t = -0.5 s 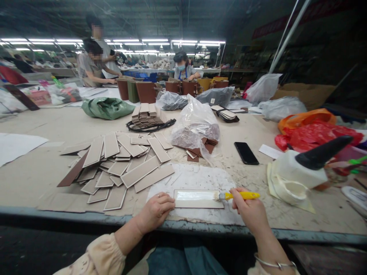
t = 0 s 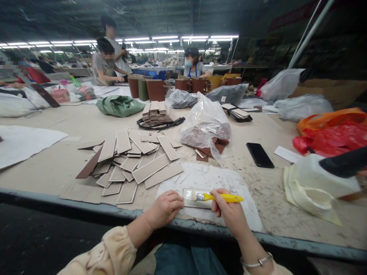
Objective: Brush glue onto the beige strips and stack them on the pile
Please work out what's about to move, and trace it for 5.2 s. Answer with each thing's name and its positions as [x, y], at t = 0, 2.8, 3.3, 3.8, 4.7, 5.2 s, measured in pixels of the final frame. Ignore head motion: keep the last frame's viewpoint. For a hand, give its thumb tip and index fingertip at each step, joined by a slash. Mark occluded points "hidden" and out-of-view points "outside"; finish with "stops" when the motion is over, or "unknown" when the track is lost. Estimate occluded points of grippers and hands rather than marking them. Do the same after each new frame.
yellow-handled glue brush: [214, 197] [268, 198] [265, 199] [263, 199] [254, 198] [242, 198]
beige strip: [164, 175] [163, 178] [166, 175] [178, 186] [217, 194] [210, 195]
left hand: [181, 206]/[186, 207] [163, 181]/[165, 174] [167, 184]/[168, 173] [174, 177]/[184, 184] [179, 205]/[186, 203] [180, 204]/[187, 206]
right hand: [214, 191]/[212, 198] [277, 196]/[270, 195] unknown

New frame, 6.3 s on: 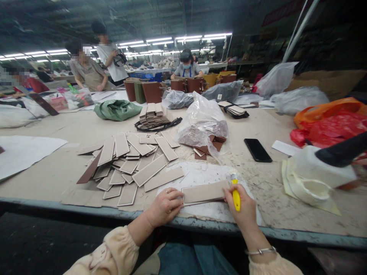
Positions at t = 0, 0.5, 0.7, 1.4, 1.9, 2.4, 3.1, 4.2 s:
yellow-handled glue brush: [236, 193] [235, 194] [235, 193] [235, 193] [234, 192] [235, 192] [234, 191] [206, 201]
right hand: [225, 189]/[229, 193] [225, 190]/[229, 194] [225, 190]/[229, 194] [225, 189]/[229, 193] [226, 189]/[229, 193] [226, 189]/[229, 193] [226, 189]/[228, 192] [198, 212]/[200, 205]

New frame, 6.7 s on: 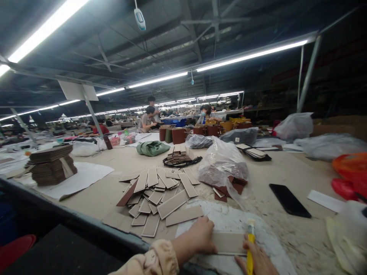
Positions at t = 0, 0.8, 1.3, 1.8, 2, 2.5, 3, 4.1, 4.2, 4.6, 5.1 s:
yellow-handled glue brush: [251, 246] [274, 255] [270, 248] [276, 249] [279, 249] [281, 250] [287, 254] [246, 243] [239, 242] [231, 241] [249, 244]
pale-edged rectangular backing panel: [227, 244] [231, 265] [197, 220] [174, 205] stops
beige strip: [227, 243] [231, 265] [197, 220] [174, 204] stops
left hand: [218, 257]/[213, 232] [216, 252]/[206, 259] [187, 211]/[186, 221] [192, 211]/[192, 208] [217, 205]/[218, 203] [227, 188]/[223, 182] unknown
right hand: [240, 255]/[243, 244] [261, 250]/[265, 255] [254, 245]/[259, 247] [261, 245]/[264, 247] [265, 245]/[267, 247] [266, 247]/[268, 247] [272, 251]/[272, 243] [245, 234]/[237, 241] [239, 233]/[232, 239] [228, 232]/[226, 249] [244, 236]/[241, 246]

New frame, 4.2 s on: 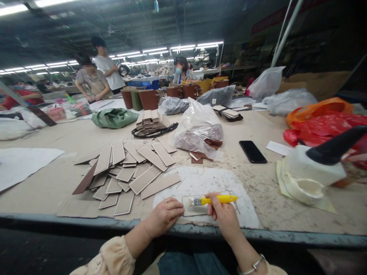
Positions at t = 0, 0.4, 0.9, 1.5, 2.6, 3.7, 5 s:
yellow-handled glue brush: [212, 200] [205, 200] [220, 198] [242, 198] [224, 202] [220, 202] hidden
right hand: [213, 193]/[206, 198] [202, 194]/[201, 207] [217, 193]/[213, 200] [237, 193]/[236, 197] [220, 198]/[218, 202] [216, 197]/[215, 206] unknown

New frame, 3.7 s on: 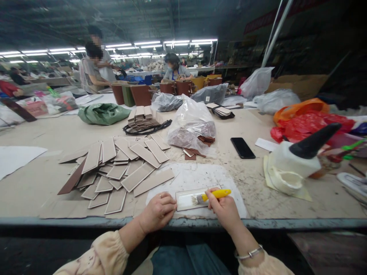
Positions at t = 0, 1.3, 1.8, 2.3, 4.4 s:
yellow-handled glue brush: [212, 196] hidden hidden [249, 189] [235, 199]
beige strip: [154, 182] [154, 182] [154, 182] [155, 182] [195, 207]
left hand: [174, 209]/[178, 211] [175, 211]/[174, 211] [162, 202]/[165, 187] [152, 192]/[152, 180] [184, 192]/[189, 207]

